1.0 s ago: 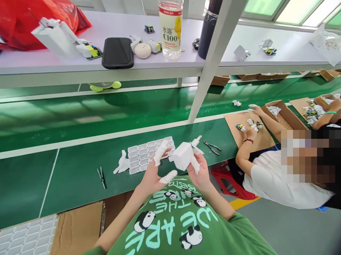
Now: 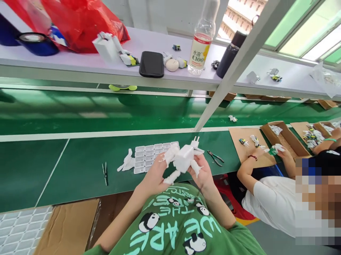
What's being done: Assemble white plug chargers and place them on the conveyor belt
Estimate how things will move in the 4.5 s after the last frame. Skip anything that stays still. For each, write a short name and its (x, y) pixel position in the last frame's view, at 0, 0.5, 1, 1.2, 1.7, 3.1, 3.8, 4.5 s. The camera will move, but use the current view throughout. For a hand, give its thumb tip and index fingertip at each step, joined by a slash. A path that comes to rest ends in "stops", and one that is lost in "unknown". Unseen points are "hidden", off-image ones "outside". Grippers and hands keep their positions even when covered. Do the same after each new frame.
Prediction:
white plug charger: (184, 158) (168, 113) outside stops
left hand: (173, 173)/(176, 154) (129, 198)/(131, 186) (132, 195)/(134, 187) (131, 185)/(132, 183) (130, 180)/(122, 177) (131, 180)/(128, 180) (129, 182)/(126, 182) (128, 181)/(125, 181)
right hand: (189, 160)/(187, 152) (179, 126)/(181, 121) (181, 139)/(185, 134) (190, 161)/(192, 154) (189, 177)/(195, 168) (190, 177)/(195, 170) (189, 178)/(194, 170) (188, 179)/(196, 168)

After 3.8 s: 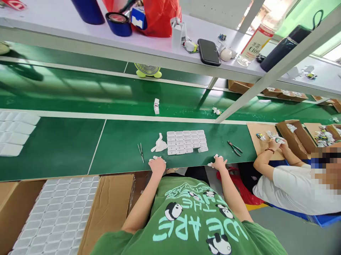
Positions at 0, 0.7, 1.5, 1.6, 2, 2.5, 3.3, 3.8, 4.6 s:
left hand: (162, 162)/(159, 162) (162, 161)/(158, 161) (167, 163)/(164, 158) (167, 163)/(164, 158) (167, 163)/(166, 161) (160, 162)/(162, 163) (162, 159)/(163, 159) stops
right hand: (211, 164)/(215, 158) (210, 165)/(216, 157) (211, 165)/(216, 157) (211, 165)/(215, 158) (213, 160)/(216, 157) stops

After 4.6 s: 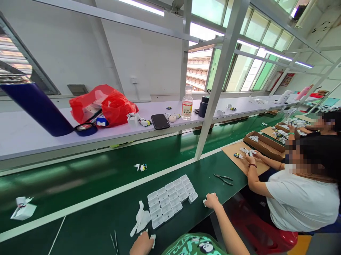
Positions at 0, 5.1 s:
left hand: (148, 239)/(149, 241) (156, 249)/(154, 240)

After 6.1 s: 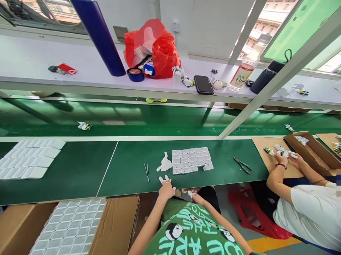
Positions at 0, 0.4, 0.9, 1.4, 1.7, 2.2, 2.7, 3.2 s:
white plastic charger shell: (208, 167) (208, 167) (208, 167) (208, 167) (208, 167) (208, 167) (208, 168) (202, 169)
left hand: (173, 188)/(168, 182) (170, 184)/(166, 179) (164, 187)/(161, 184) (166, 185)/(163, 184) (166, 185)/(163, 185) (171, 178)/(168, 172) (174, 176)/(173, 170) (174, 177)/(173, 171)
right hand: (188, 189)/(189, 190) (218, 191)/(218, 187) (205, 181)/(213, 176) (205, 182)/(213, 176) (206, 182)/(211, 177) (207, 181)/(211, 177) (209, 177)/(208, 174) (202, 177)/(200, 175)

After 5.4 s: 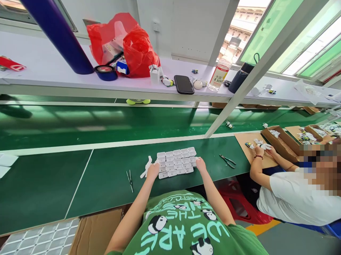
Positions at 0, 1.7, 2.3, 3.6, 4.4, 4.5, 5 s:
left hand: (158, 163)/(157, 164) (159, 153)/(157, 153) (171, 157)/(174, 153) (155, 183)/(158, 180) (156, 180)/(158, 178) (156, 180)/(157, 178) (156, 167)/(157, 164)

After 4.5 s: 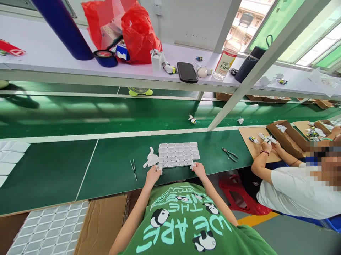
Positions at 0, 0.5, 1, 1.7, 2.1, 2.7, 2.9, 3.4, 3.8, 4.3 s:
left hand: (159, 170)/(160, 169) (159, 158)/(160, 155) (162, 156)/(161, 152) (161, 155)/(162, 153) (161, 155)/(162, 152) (161, 155)/(160, 150) (161, 156)/(159, 150) (158, 167)/(158, 161) (163, 172)/(158, 167) (162, 176)/(159, 172)
right hand: (194, 168)/(193, 169) (197, 166)/(195, 166) (199, 152)/(197, 149) (199, 151)/(197, 152) (199, 150)/(197, 150) (196, 150)/(192, 149) (197, 150)/(193, 149) (201, 155)/(201, 150) (201, 161)/(201, 157) (202, 130)/(203, 128)

